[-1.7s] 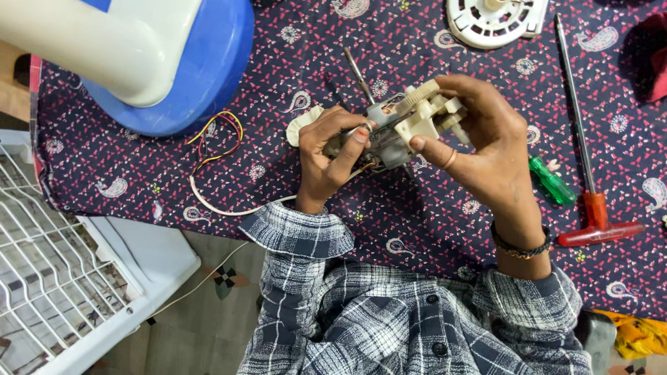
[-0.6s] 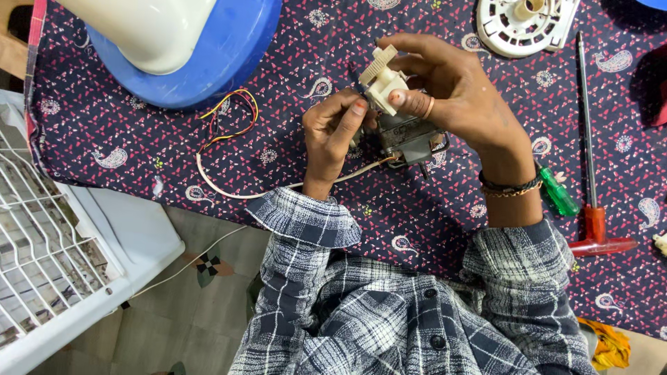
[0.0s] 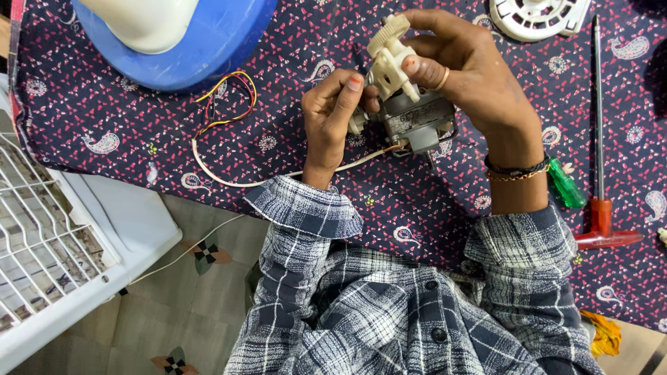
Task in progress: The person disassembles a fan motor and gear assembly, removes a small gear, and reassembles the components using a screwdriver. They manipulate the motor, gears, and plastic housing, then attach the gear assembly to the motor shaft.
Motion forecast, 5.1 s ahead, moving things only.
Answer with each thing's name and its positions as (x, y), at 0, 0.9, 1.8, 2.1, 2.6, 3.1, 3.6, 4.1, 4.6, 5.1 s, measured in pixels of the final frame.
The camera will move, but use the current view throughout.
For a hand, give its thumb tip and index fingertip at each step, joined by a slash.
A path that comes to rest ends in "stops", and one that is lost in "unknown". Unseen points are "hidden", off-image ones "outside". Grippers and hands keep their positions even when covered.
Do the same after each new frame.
grey metal fan motor with bracket and wires: (417, 121) (416, 123) (420, 127) (424, 128) (420, 128) (421, 120) (417, 116) (441, 93) (468, 119) (474, 122)
cream plastic gearbox with gear: (393, 59) (381, 63) (380, 79) (379, 83) (375, 79) (391, 52) (467, 47) (550, 119) (571, 174) (522, 210)
left hand: (356, 79)/(369, 91) (354, 75)/(361, 86) (360, 82)/(362, 66) (366, 89)/(370, 74) (361, 85)/(361, 69) (361, 84)/(363, 76) (353, 77)/(362, 81) (371, 119)/(387, 113) (534, 154)/(533, 140) (461, 157)/(495, 97)
right hand: (409, 66)/(402, 18) (386, 78)/(386, 32) (383, 77)/(374, 70) (385, 80)/(375, 69) (384, 76)/(374, 66) (405, 42)/(395, 36) (503, 29)/(486, 22) (599, 111)/(576, 90) (605, 171)/(609, 151) (538, 229)/(560, 196)

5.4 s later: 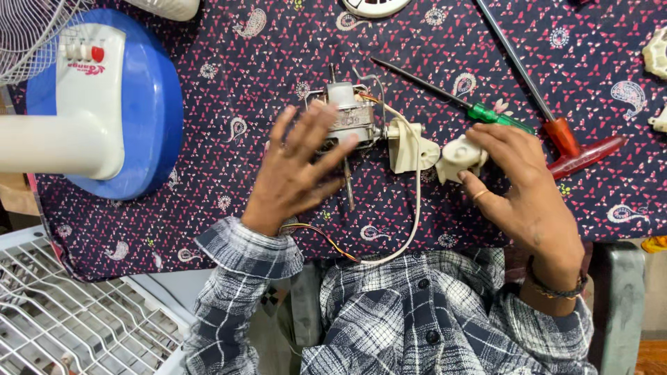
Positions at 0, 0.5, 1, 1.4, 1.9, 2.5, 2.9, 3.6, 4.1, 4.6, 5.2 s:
grey metal fan motor with bracket and wires: (345, 118) (342, 100) (317, 101) (306, 66) (328, 93) (326, 85) (329, 89) (336, 87) (336, 70) (342, 65) (353, 71)
cream plastic gearbox with gear: (460, 158) (445, 187) stops
left hand: (337, 172)/(353, 130) (373, 156)/(338, 67) (314, 107)/(320, 67) outside/(295, 33) (333, 6)/(328, 49) (320, 97)/(313, 37) (342, 118)/(320, 47) (349, 135)/(319, 41) (336, 111)/(310, 43) (344, 95)/(322, 48) (331, 93)/(321, 49)
right hand: (463, 180)/(470, 133) (363, 74)/(371, 52) (365, 100)/(365, 63) (353, 144)/(340, 137) (355, 132)/(355, 114) (384, 90)/(389, 70) (404, 80)/(412, 54) (420, 74)/(415, 50) (391, 111)/(384, 94) (371, 118)/(376, 101) (373, 120)/(382, 101)

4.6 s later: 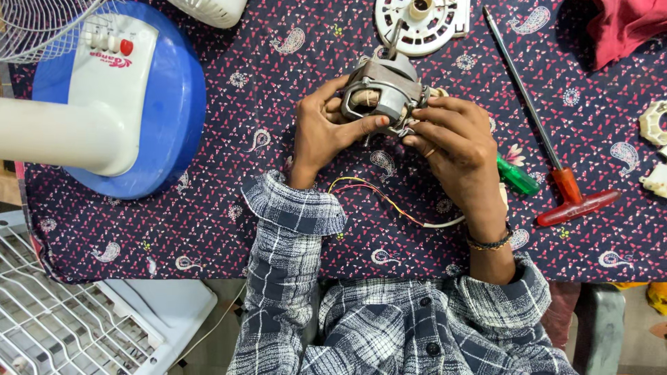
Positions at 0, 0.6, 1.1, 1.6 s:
left hand: (381, 118)/(363, 76) (370, 115)/(362, 77) (367, 113)/(360, 77) (360, 109)/(356, 72)
right hand: (406, 141)/(413, 126) (406, 143)/(417, 127) (403, 145)/(414, 131) (437, 117)/(438, 110)

